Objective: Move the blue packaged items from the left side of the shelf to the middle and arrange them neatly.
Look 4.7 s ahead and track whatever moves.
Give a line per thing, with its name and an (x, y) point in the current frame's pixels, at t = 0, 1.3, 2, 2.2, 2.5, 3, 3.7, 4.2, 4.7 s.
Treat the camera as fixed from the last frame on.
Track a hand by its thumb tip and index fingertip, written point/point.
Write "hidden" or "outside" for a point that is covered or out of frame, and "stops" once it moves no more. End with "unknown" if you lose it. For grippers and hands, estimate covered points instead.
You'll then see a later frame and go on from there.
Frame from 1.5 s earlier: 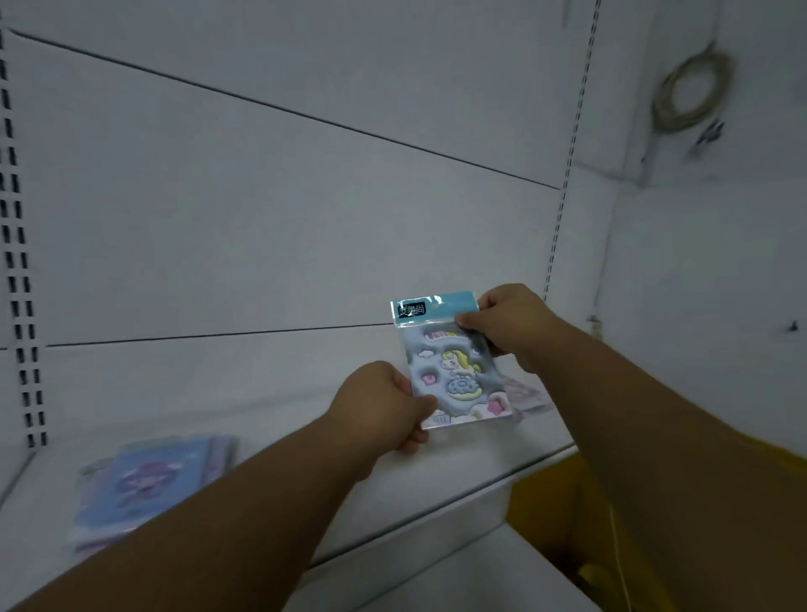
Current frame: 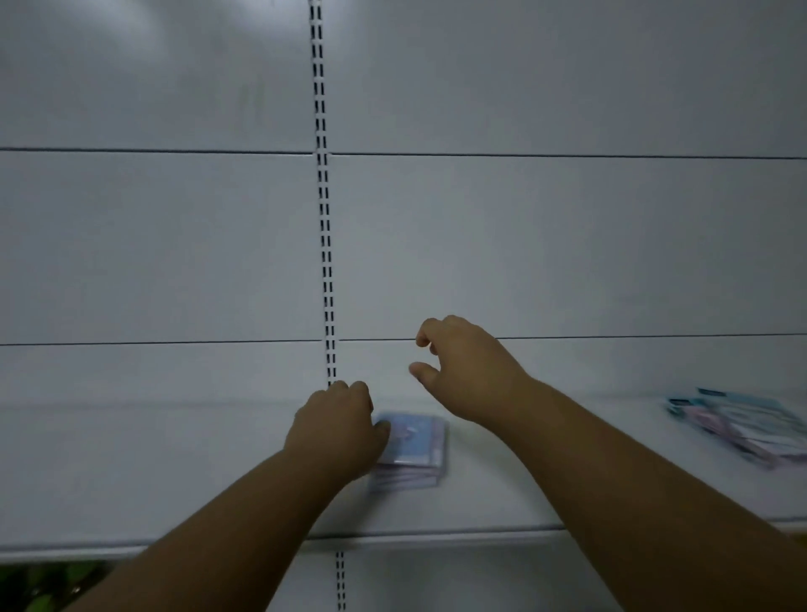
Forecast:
stack of blue cartoon-girl packets: (409, 448) (378, 423) (386, 418) (385, 418) (387, 409) (392, 439) stops
left hand: (392, 414)/(368, 403) (385, 434)/(377, 398) (369, 452)/(369, 418) (366, 463)/(368, 427) (372, 451)/(364, 419) (375, 439)/(363, 451) (367, 464)/(352, 473) (364, 453)/(349, 466) (358, 458)/(349, 469)
right hand: (408, 359)/(416, 337) (393, 398)/(394, 382) (401, 451)/(404, 421) (402, 460)/(404, 433) (405, 445)/(409, 426) (409, 433)/(431, 458) (416, 472)/(433, 480) (421, 456)/(435, 466) (423, 467)/(433, 472)

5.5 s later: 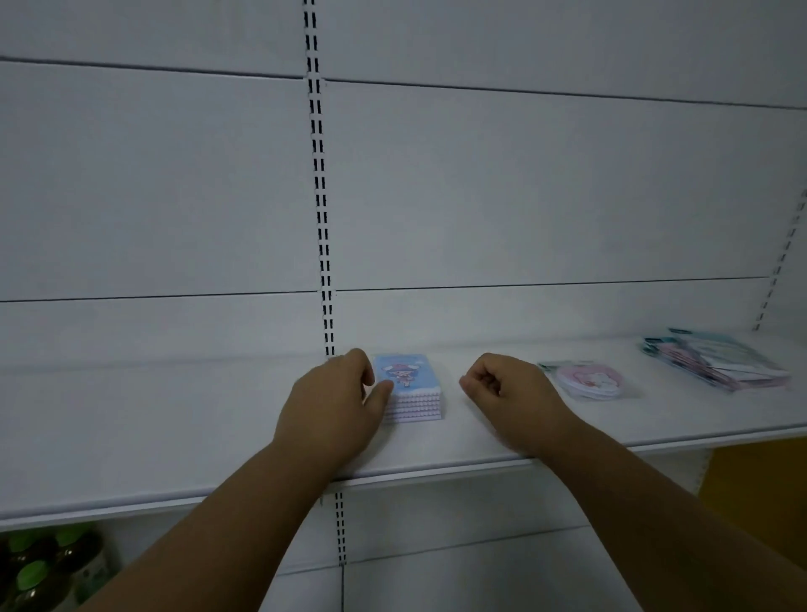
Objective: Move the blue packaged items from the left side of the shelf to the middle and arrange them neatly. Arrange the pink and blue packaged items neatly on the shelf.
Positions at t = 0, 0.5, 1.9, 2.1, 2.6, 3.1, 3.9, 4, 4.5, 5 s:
round pink item in clear packet: (589, 380) (589, 380) (555, 391) stops
cartoon packets with teal headers: (718, 358) (718, 358) (718, 358) (718, 358) (718, 358) (689, 362) (664, 333) (663, 341) (675, 344) (665, 340)
left hand: (390, 377)/(369, 385) (575, 396)/(549, 384) (543, 400)/(535, 398) (540, 398)/(532, 396) (551, 395)/(541, 378) (695, 362)/(677, 358) (716, 352)/(692, 323) (719, 342)/(711, 321) (721, 355)/(707, 327) (693, 372)/(671, 352)
right hand: (464, 378)/(471, 390) (623, 377)/(627, 372) (594, 399)/(588, 397) (592, 395)/(585, 395) (607, 388)/(599, 375) (744, 337)/(746, 337) (731, 313)/(714, 312) (726, 315)/(712, 315) (746, 314)/(722, 315) (733, 332)/(719, 344)

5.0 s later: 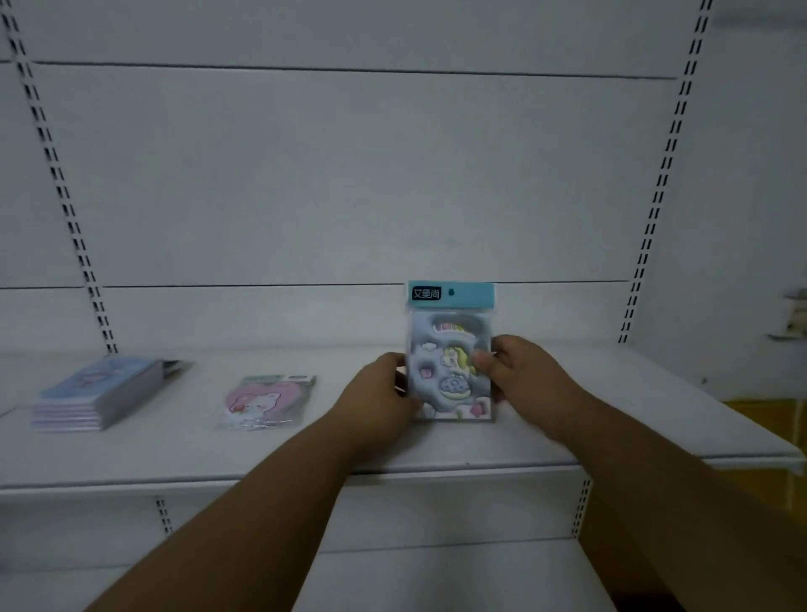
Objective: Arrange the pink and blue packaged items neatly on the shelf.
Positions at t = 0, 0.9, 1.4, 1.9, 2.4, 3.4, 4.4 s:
cartoon packets with teal headers: (450, 352) (432, 387) (429, 383) stops
left hand: (423, 393)/(417, 368) (395, 407)/(379, 414) (395, 405)/(380, 414) (399, 404)/(378, 413) (399, 401)/(381, 411) (384, 368)/(372, 371) (389, 377)/(378, 363)
right hand: (471, 349)/(471, 361) (463, 426)/(481, 426) (467, 408)/(473, 414) (465, 407)/(482, 418) (465, 407)/(477, 411) (472, 357)/(474, 379) (456, 381)/(464, 364)

